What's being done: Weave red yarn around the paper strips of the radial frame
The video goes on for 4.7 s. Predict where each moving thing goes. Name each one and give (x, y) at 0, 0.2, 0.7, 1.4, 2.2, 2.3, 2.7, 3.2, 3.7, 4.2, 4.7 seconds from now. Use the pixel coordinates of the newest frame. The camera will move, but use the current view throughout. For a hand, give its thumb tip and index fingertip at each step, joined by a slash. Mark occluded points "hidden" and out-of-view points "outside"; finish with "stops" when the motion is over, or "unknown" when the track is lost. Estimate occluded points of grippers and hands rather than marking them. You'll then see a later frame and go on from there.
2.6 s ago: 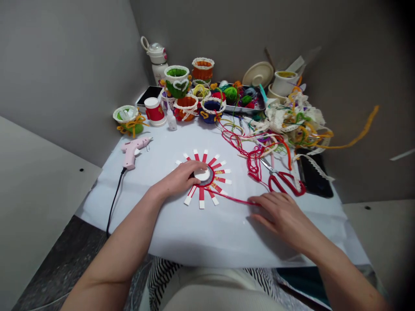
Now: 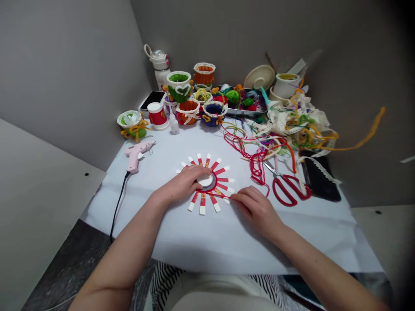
left hand: (199, 184)/(213, 176) (199, 184)/(213, 176) (199, 184)/(212, 177) (207, 182)/(213, 171) (201, 183)/(213, 174) (200, 183)/(214, 174) (209, 187)/(213, 173) (198, 182)/(211, 174) (199, 183)/(211, 174) (201, 183)/(213, 176) (204, 181)/(212, 171)
right hand: (237, 199)/(228, 199) (239, 213)/(227, 209) (231, 183)/(229, 188) (229, 182)/(226, 183) (232, 187)/(229, 189) (229, 181)/(228, 186) (228, 177)/(228, 181) (232, 192)/(226, 193) (241, 199)/(232, 200) (228, 177)/(227, 180) (232, 183)/(226, 185)

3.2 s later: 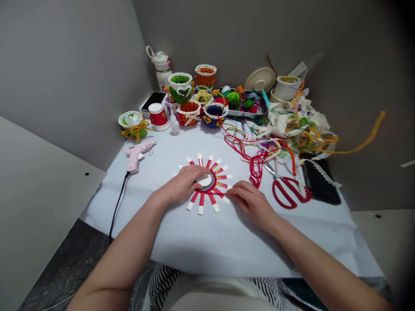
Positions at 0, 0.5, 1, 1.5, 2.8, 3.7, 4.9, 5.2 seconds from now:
left hand: (198, 183)/(211, 175) (199, 184)/(211, 176) (201, 185)/(213, 177) (204, 182)/(212, 173) (205, 187)/(213, 177) (201, 184)/(213, 175) stops
right hand: (232, 194)/(226, 195) (241, 201)/(232, 202) (228, 178)/(227, 181) (232, 185)/(226, 186) (229, 179)/(227, 182) (236, 216)/(225, 214) (235, 190)/(227, 191) (239, 213)/(229, 212)

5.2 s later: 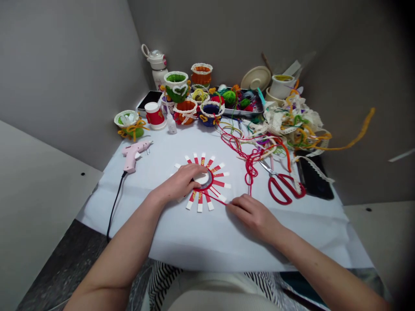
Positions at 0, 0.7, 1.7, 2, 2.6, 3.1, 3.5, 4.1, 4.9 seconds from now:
red yarn: (250, 167) (249, 157) (249, 168) (249, 166) (249, 167) (250, 169) (249, 168) (249, 160) (247, 166)
right hand: (236, 210)/(226, 209) (228, 173)/(224, 175) (235, 208)/(226, 208) (235, 196)/(229, 197) (236, 202)/(230, 204) (234, 208)/(227, 210) (237, 209)/(228, 207) (224, 175)/(222, 177) (228, 208)/(221, 206)

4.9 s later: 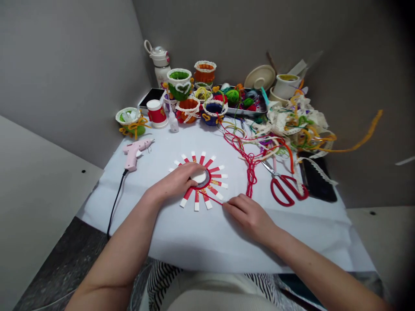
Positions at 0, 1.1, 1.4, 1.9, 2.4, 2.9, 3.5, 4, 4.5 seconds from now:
red yarn: (250, 167) (251, 169) (251, 169) (250, 167) (248, 158) (250, 160) (250, 168) (250, 161) (249, 161)
right hand: (230, 209)/(223, 206) (231, 211)/(224, 208) (235, 210)/(222, 203) (237, 204)/(225, 198) (223, 172)/(219, 173) (227, 183)/(220, 183) (230, 208)/(223, 206) (225, 176)/(220, 178) (226, 184)/(220, 184)

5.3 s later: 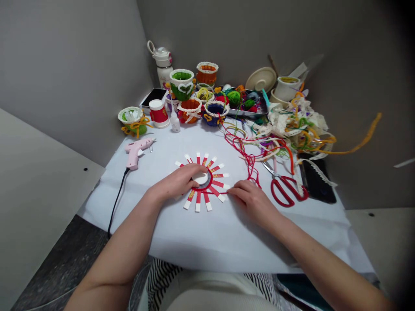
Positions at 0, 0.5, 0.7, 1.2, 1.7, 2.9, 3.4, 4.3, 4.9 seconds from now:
left hand: (195, 181)/(209, 174) (203, 185)/(209, 172) (203, 183)/(208, 171) (195, 181)/(210, 174) (196, 181)/(209, 175) (198, 187)/(210, 178) (195, 181)/(209, 175) (193, 182)/(208, 177) (199, 180)/(210, 170)
right hand: (233, 193)/(225, 194) (224, 173)/(220, 175) (225, 174)/(220, 175) (235, 207)/(226, 207) (237, 202)/(229, 203) (224, 178)/(222, 180) (232, 188)/(224, 189) (223, 178)/(221, 182) (224, 178)/(220, 180)

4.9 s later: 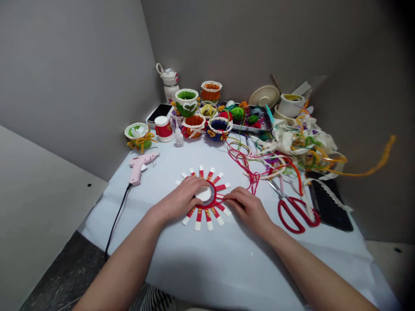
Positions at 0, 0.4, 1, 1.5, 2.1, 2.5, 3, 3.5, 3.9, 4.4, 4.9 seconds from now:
left hand: (202, 200)/(213, 190) (199, 198)/(212, 192) (206, 201)/(212, 190) (207, 200)/(211, 193) (206, 203)/(212, 198) (213, 208)/(216, 191) (199, 200)/(213, 191) stops
right hand: (228, 199)/(224, 201) (231, 208)/(225, 210) (232, 218)/(224, 217) (231, 232)/(226, 236) (232, 206)/(229, 208) (231, 202)/(227, 203) (233, 224)/(228, 225) (238, 228)/(233, 232) (237, 218)/(233, 222) (235, 231)/(232, 235) (244, 241)/(227, 228)

